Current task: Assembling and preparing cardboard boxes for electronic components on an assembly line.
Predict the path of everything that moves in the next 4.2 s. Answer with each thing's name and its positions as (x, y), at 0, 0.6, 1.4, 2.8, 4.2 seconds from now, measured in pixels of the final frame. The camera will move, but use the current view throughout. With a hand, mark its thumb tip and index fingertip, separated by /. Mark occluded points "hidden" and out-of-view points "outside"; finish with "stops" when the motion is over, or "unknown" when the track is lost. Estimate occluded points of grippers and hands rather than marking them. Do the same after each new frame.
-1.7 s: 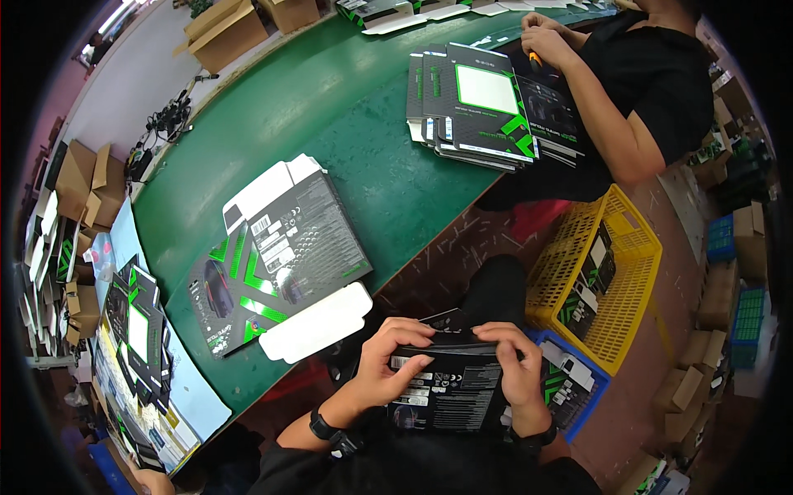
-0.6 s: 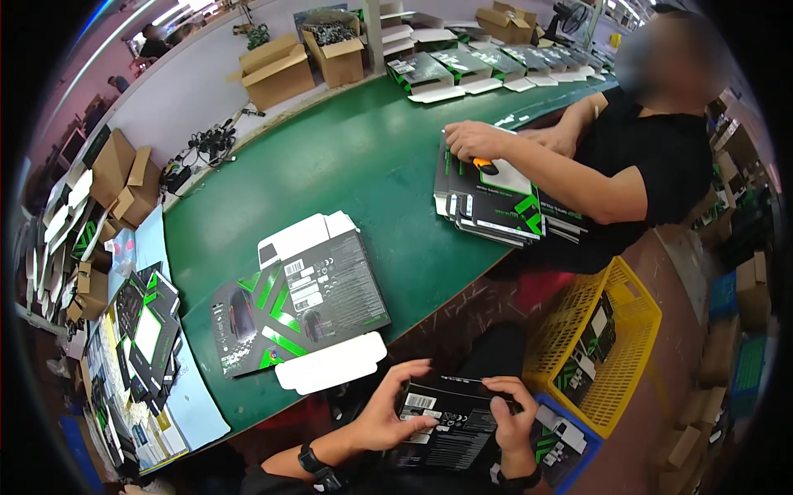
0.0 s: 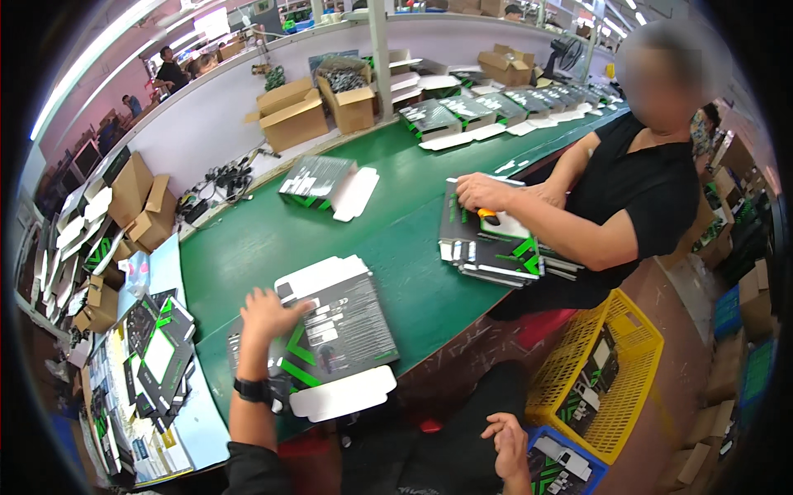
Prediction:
black and green mouse box: (322, 337) (307, 333) (406, 419) (346, 304) (402, 401)
left hand: (309, 300)/(266, 285) (310, 319)/(273, 286) (439, 417)/(431, 389) (375, 310)/(380, 322) (445, 429)/(440, 433)
right hand: (507, 422)/(491, 424) (480, 414)/(475, 407) (471, 400)/(476, 393) (560, 370)/(566, 372) (513, 335)/(531, 329)

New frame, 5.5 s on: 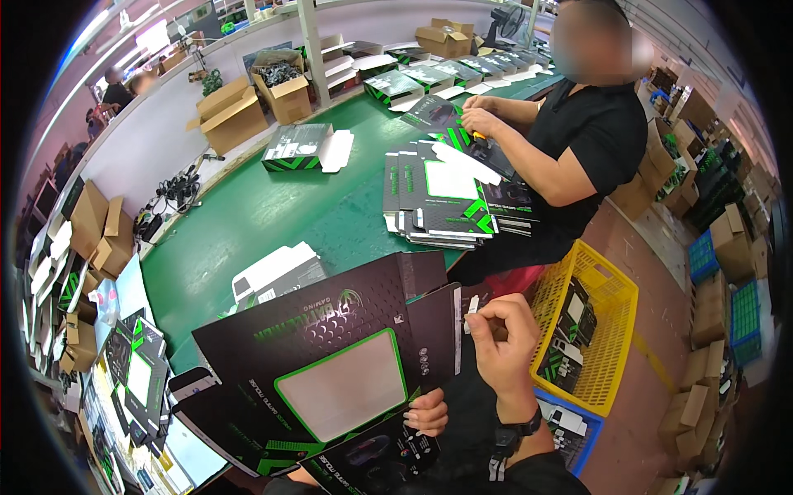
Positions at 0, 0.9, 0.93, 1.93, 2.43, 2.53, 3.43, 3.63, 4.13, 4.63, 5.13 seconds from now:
black and green mouse box: (335, 377) (336, 377) (337, 377) (307, 330) (369, 376) (383, 382) (460, 351) (438, 363) (432, 386) (448, 389) (446, 408)
small blade tool: (493, 328) (477, 335) (475, 335) (505, 334) (519, 332) hidden hidden hidden hidden hidden hidden
left hand: (409, 401)/(404, 406) (414, 405)/(408, 409) (414, 406)/(408, 410) (234, 279)/(248, 301) (346, 334)/(326, 341) (378, 350)/(353, 353) (438, 409)/(441, 369) (418, 398)/(420, 368) (407, 396)/(413, 376) (433, 385)/(407, 340) (423, 377)/(420, 354)
right hand: (467, 314)/(482, 315) (452, 331)/(476, 324) (450, 333)/(475, 325) (524, 382)/(550, 353) (493, 337)/(519, 317) (446, 369)/(470, 340) (469, 377)/(492, 364) (498, 353)/(494, 322) (465, 367)/(478, 351) (478, 378)/(481, 352) (477, 376)/(489, 367)

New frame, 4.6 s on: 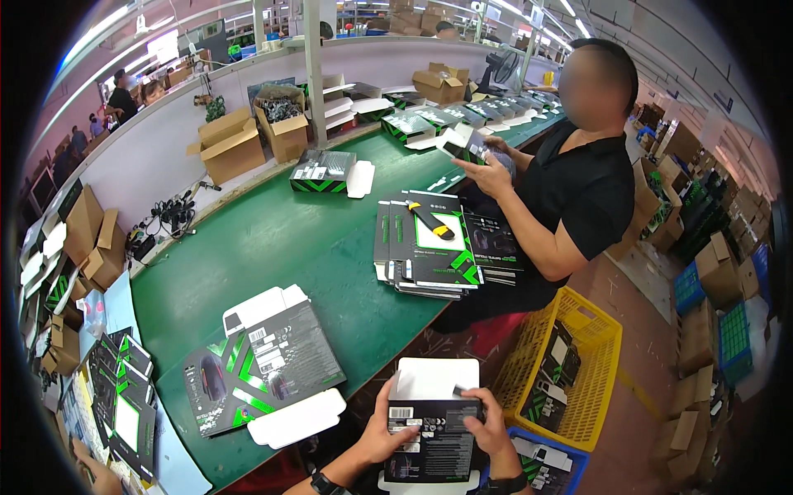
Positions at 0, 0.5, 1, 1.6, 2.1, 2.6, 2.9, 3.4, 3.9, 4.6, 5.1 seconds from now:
black and green mouse box: (432, 429) (432, 446) (428, 449) (428, 450) (430, 453) (427, 455) (430, 457) (427, 455) (427, 456) (330, 311) (292, 191)
small blade tool: hidden hidden hidden hidden hidden hidden hidden hidden hidden (478, 427) (448, 434)
left hand: (417, 425)/(392, 382) (407, 417)/(404, 396) (403, 407)/(406, 405) (404, 417)/(405, 405) (406, 418)/(410, 414) (413, 423)/(415, 419) (418, 424)/(419, 420) (412, 421)/(409, 414) (417, 427)/(413, 414) (292, 294)/(264, 275) (265, 370)/(224, 338)
right hand: (461, 419)/(464, 395) (460, 416)/(472, 408) (453, 409)/(453, 406) (452, 415)/(451, 412) (454, 416)/(452, 413) (451, 422)/(446, 419) (449, 431)/(449, 423) (444, 423)/(444, 414) (452, 423)/(447, 422) (483, 403)/(473, 408) (443, 412)/(424, 432)

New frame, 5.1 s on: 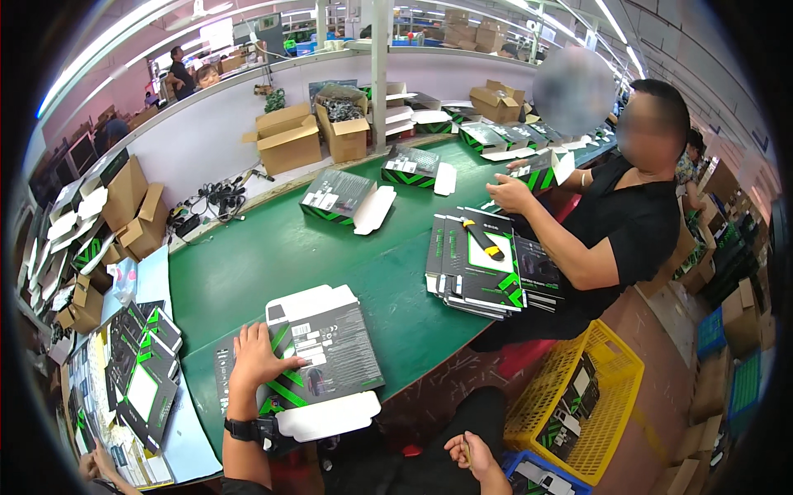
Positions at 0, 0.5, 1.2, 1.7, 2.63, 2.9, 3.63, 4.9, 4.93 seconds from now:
black and green mouse box: (310, 359) (347, 366) (410, 428) (407, 436) (386, 386) (394, 406) (388, 407) (364, 400) (364, 401)
small blade tool: (467, 450) hidden hidden hidden (544, 375) (535, 354) (519, 358) (515, 392) (515, 392)
left hand: (301, 365)/(263, 328) (331, 360)/(297, 327) (427, 427)/(422, 393) (429, 435)/(427, 404) (437, 410)/(435, 425) (437, 425)/(432, 440) (439, 440)/(434, 450) (424, 442)/(437, 456) (424, 441)/(437, 456)
right hand: (466, 429)/(444, 446) (455, 433)/(458, 428) (458, 400)/(470, 396) (454, 417)/(468, 415) (524, 358)/(536, 362) (517, 337)/(530, 340) (503, 346)/(521, 343) (496, 376)/(509, 381) (495, 377)/(509, 381)

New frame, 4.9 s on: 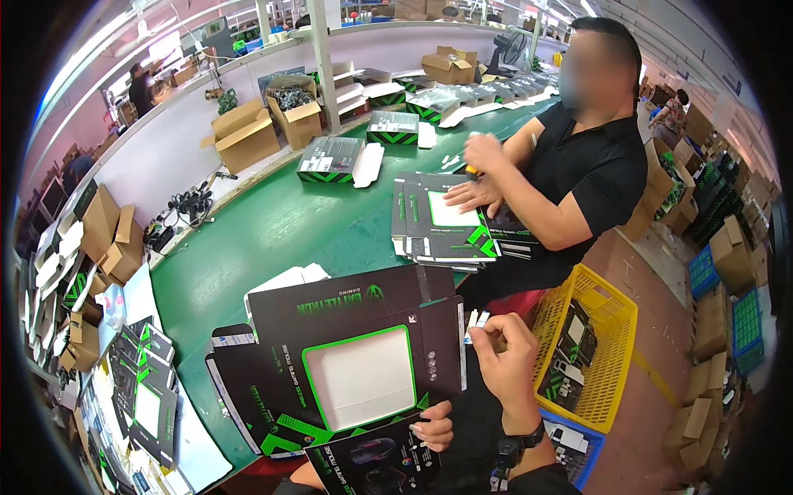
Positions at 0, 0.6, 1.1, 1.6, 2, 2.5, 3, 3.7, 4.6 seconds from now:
black and green mouse box: (347, 371) (350, 374) (348, 360) (383, 322) (377, 360) (414, 362) (443, 317) (436, 366) (430, 359)
left hand: (415, 406)/(430, 419) (420, 407)/(420, 418) (405, 390)/(403, 401) (318, 320)/(324, 316) (339, 358)/(313, 351) (403, 371)/(373, 362) (447, 396)/(428, 333) (412, 402)/(416, 387) (408, 395)/(402, 368)
right hand: (473, 328)/(487, 331) (461, 347)/(486, 343) (452, 341)/(472, 346) (455, 344)/(485, 332) (495, 330)/(510, 330) (469, 355)/(483, 336) (465, 372)/(489, 362) (477, 394)/(457, 372) (460, 390)/(490, 358)

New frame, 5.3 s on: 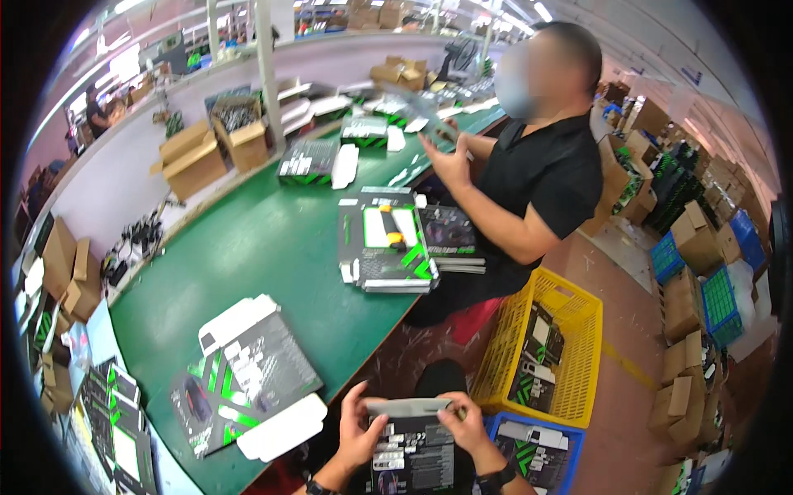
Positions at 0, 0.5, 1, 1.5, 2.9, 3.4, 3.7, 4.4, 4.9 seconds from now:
black and green mouse box: (411, 448) (403, 447) (401, 438) (401, 441) (227, 249) stops
black and green mouse box: (245, 381) (245, 381) (245, 381) (245, 381) (245, 381) (246, 375) (243, 378) (298, 416) (289, 417)
small blade tool: hidden hidden (463, 416) hidden (461, 433) hidden hidden hidden hidden
left hand: (385, 416)/(371, 394) (389, 427)/(387, 412) (385, 433)/(392, 425) (398, 442)/(394, 434) (221, 329)/(184, 321) (248, 375)/(207, 352) (235, 375)/(196, 355) (344, 422)/(341, 405) (335, 423)/(326, 406)
right hand: (438, 413)/(442, 395) (443, 417)/(438, 409) (447, 412)/(436, 413) (436, 433)/(435, 425) (459, 411)/(450, 411) (439, 399)/(420, 412) (419, 420)/(416, 419) (388, 411)/(382, 408) (379, 423)/(384, 426)

